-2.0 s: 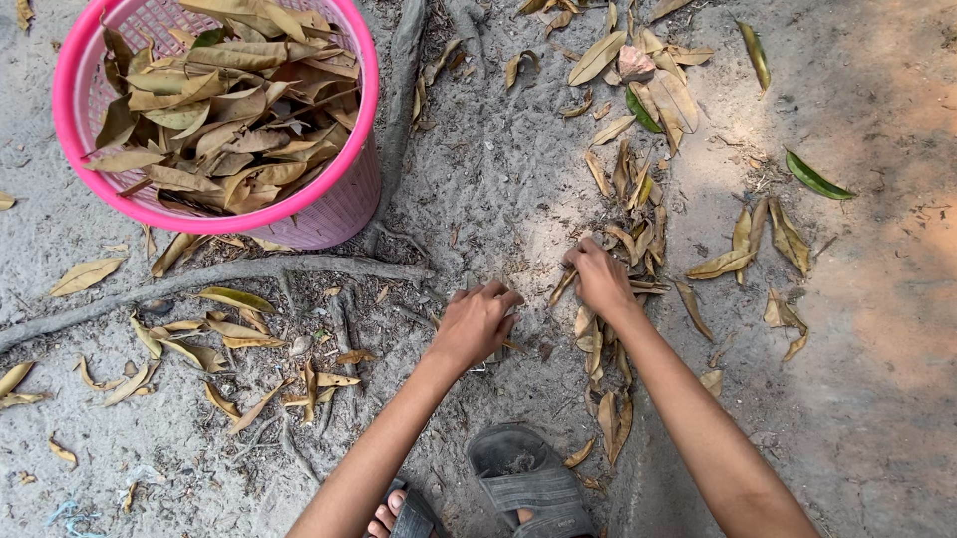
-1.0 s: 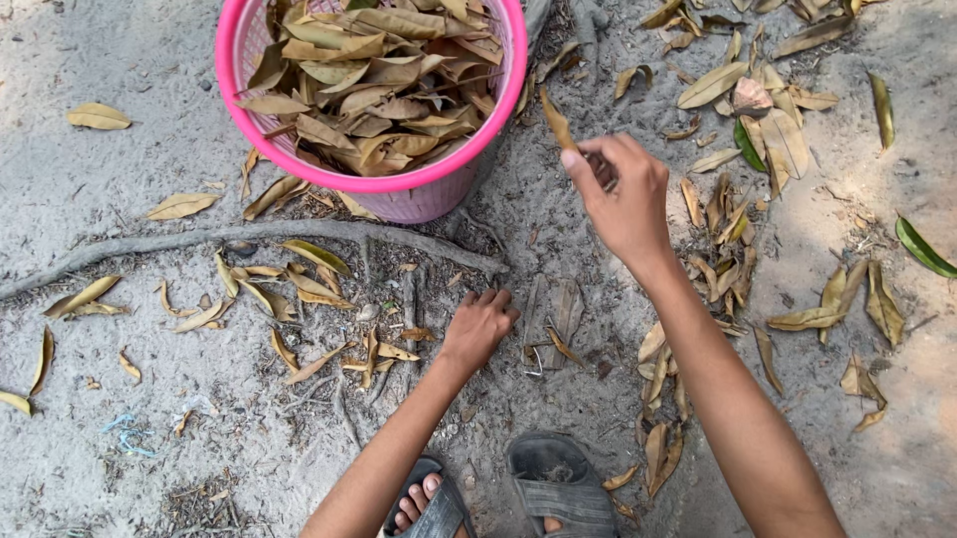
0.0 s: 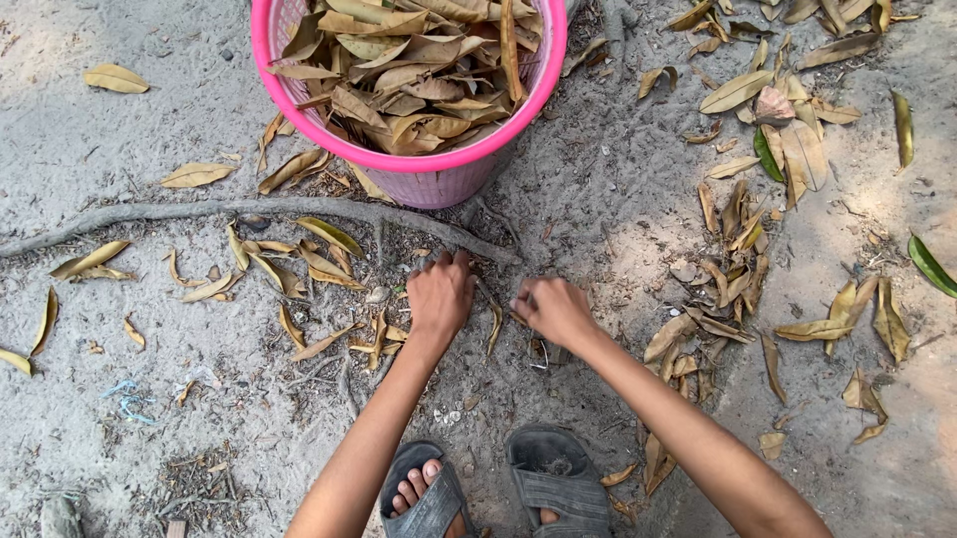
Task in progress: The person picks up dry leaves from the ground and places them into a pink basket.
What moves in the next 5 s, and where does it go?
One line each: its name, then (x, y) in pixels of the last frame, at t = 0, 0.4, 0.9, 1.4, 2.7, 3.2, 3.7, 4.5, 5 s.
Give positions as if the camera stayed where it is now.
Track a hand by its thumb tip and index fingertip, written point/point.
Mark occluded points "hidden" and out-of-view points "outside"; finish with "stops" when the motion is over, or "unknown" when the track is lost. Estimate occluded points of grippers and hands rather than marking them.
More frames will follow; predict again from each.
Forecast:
small dark brown leaf: (492, 321) (497, 299) (514, 282) (521, 292) hidden hidden hidden hidden hidden
left hand: (467, 276)/(458, 270) (474, 291)/(467, 276) (506, 311)/(510, 281) (516, 304)/(519, 287) (534, 276)/(537, 259) (535, 323)/(541, 296) (508, 343)/(518, 316) (506, 332)/(514, 319) (518, 330)/(531, 313)
right hand: (518, 302)/(527, 307) (511, 324)/(518, 320) (537, 297)/(541, 296) (522, 304)/(525, 307) (477, 55)/outside (560, 271)/(560, 257) (541, 338)/(536, 309) (565, 333)/(547, 304) (584, 333)/(568, 326)

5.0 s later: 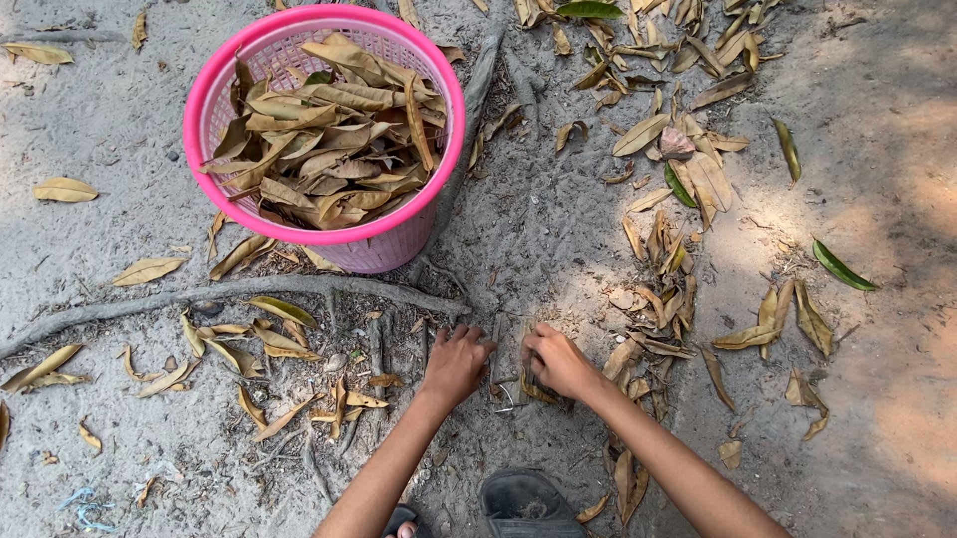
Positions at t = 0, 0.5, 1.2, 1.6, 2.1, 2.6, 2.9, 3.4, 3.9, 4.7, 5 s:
thin yellow-brown leaf: (535, 392) (528, 379) (351, 113) (352, 98) stops
small orange-tan leaf: (632, 238) (632, 238) (632, 238) (632, 238) (632, 238) (632, 238) (610, 202) hidden hidden hidden hidden
long flat tan leaf: hidden hidden hidden hidden hidden hidden hidden hidden hidden (624, 240) (608, 226)
left hand: (482, 365)/(493, 348) (481, 363)/(490, 341) (498, 350)/(506, 329) (521, 326)/(532, 322) (535, 341)/(548, 338) (524, 326)/(533, 323) (514, 316)/(522, 312) (498, 322)/(506, 313) (523, 308)/(533, 300) (551, 317)/(565, 306) (532, 309)/(550, 298)
right hand: (545, 361)/(530, 356) (538, 381)/(532, 368) (356, 132)/(347, 92) (614, 238)/(616, 226) (658, 283)/(662, 266) (632, 273)/(632, 261) (615, 224)/(613, 218) (387, 82)/(379, 69) (569, 151)/(565, 146) (628, 264)/(632, 250) (616, 235)/(613, 227)

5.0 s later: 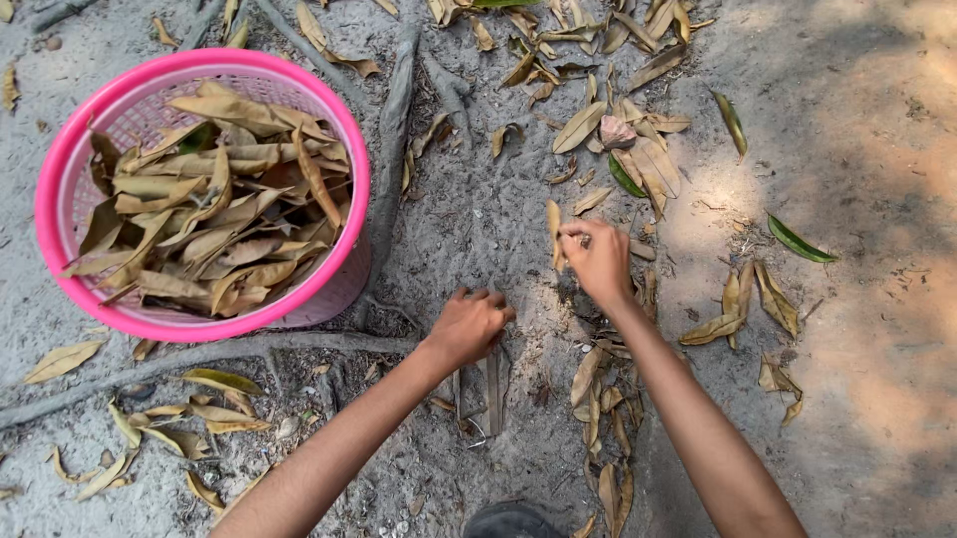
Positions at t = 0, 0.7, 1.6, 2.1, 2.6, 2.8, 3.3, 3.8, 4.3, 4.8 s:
long flat tan leaf: (555, 235) (150, 228) stops
few broad tan leaves: (586, 378) (586, 378) (586, 378) (577, 390) (549, 361) (508, 289) (188, 126) (242, 168) stops
left hand: (491, 332)/(509, 317) (478, 342)/(492, 323) (529, 371)/(535, 366) (515, 366)/(517, 362) (491, 358)/(495, 361) (480, 369)/(481, 365) (490, 372)/(495, 359) (498, 376)/(504, 362) (497, 356)/(501, 346) (496, 345)/(506, 334)
right hand: (567, 238)/(563, 231) (282, 210)/(247, 159) (588, 370)/(594, 344) (572, 364)/(592, 341) (551, 331)/(553, 324) (528, 264)/(531, 259) (244, 116)/(242, 98) (219, 119)/(204, 88) (503, 283)/(494, 277) (593, 294)/(586, 286)

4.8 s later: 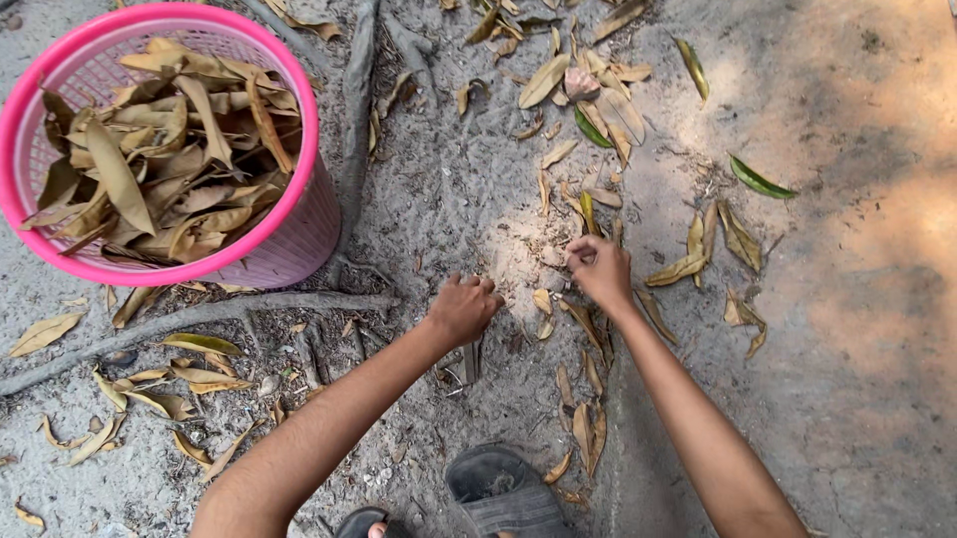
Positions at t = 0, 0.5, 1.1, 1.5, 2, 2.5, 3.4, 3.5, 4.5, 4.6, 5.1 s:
pink plastic basket: (162, 146) (162, 146) (162, 146) (162, 146) (162, 146) (162, 146) (162, 146) (162, 146) (273, 166) (267, 158) (164, 170)
handful of dry brown leaves: (583, 321) (583, 321) (584, 307) (588, 309) (585, 305) (358, 116) (144, 121) (142, 121) hidden hidden hidden
left hand: (482, 312)/(492, 302) (477, 308)/(485, 303) (468, 311)/(488, 304) (470, 313)/(475, 316) (477, 325)/(468, 327) (473, 344)/(477, 329) (481, 340)/(485, 329) (478, 336)/(483, 323) (488, 289)/(493, 260) (477, 305)/(489, 275) (443, 321)/(444, 309)
right hand: (576, 259)/(570, 251) (554, 289)/(557, 285) (577, 268)/(581, 269) (579, 307)/(575, 301) (581, 312)/(592, 304) (358, 102)/(355, 104) (174, 135)/(164, 104) (172, 221)/(148, 97) (330, 256)/(319, 218) (327, 250)/(319, 213) (265, 192)/(206, 121)

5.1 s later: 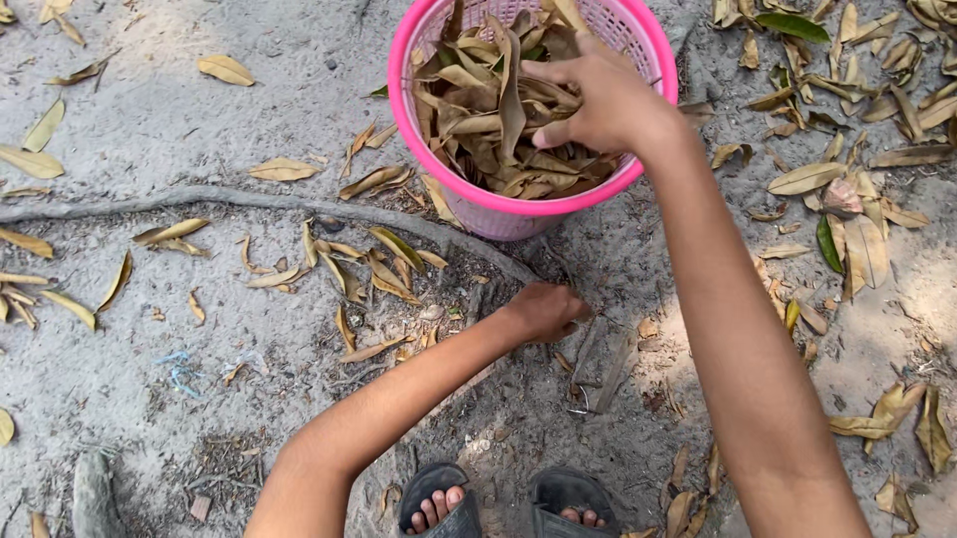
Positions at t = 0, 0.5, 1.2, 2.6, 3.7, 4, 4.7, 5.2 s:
yellow-green leaf: (396, 247) (396, 247) (396, 247) (390, 252) (524, 93) stops
left hand: (570, 330)/(576, 319) (550, 339)/(560, 329) (544, 348)/(551, 338) (547, 365)/(561, 337) (604, 374)/(604, 372) (625, 388)/(627, 387) (546, 321)/(548, 317) (567, 329)/(568, 329)
right hand: (539, 148)/(529, 65) (561, 135)/(538, 26) (478, 165)/(463, 131) (420, 276)/(408, 264) (669, 283)/(667, 271) (682, 345)/(684, 336) (653, 390)/(646, 373) (691, 348)/(705, 318)

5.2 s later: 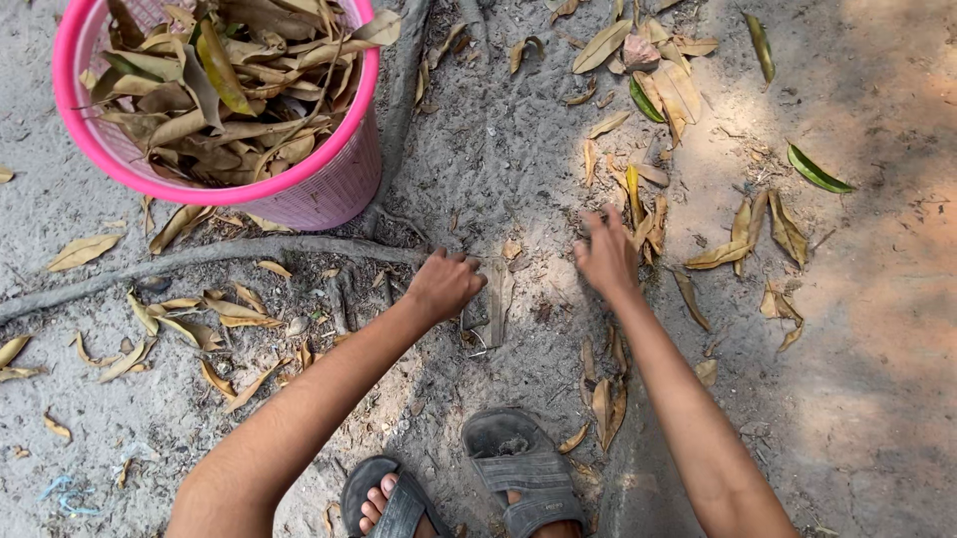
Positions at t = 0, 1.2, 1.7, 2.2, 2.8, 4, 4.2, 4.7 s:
long golden-yellow leaf: (634, 194) (229, 38) (239, 59) stops
small brown leaf piece: hidden hidden hidden (576, 242) (518, 254) hidden hidden hidden
left hand: (466, 284)/(469, 283) (452, 279)/(457, 273) (460, 276)/(464, 267) (496, 265)/(501, 265) (498, 259)/(492, 246) (461, 280)/(461, 261) (462, 280)/(468, 256) (526, 268)/(544, 251)
right hand: (587, 250)/(588, 217) (288, 65)/(279, 22) (529, 171)/(529, 172) (591, 260)/(594, 228) (519, 258)/(522, 250) (231, 57)/outside (348, 131)/(342, 112) (601, 249)/(605, 236)

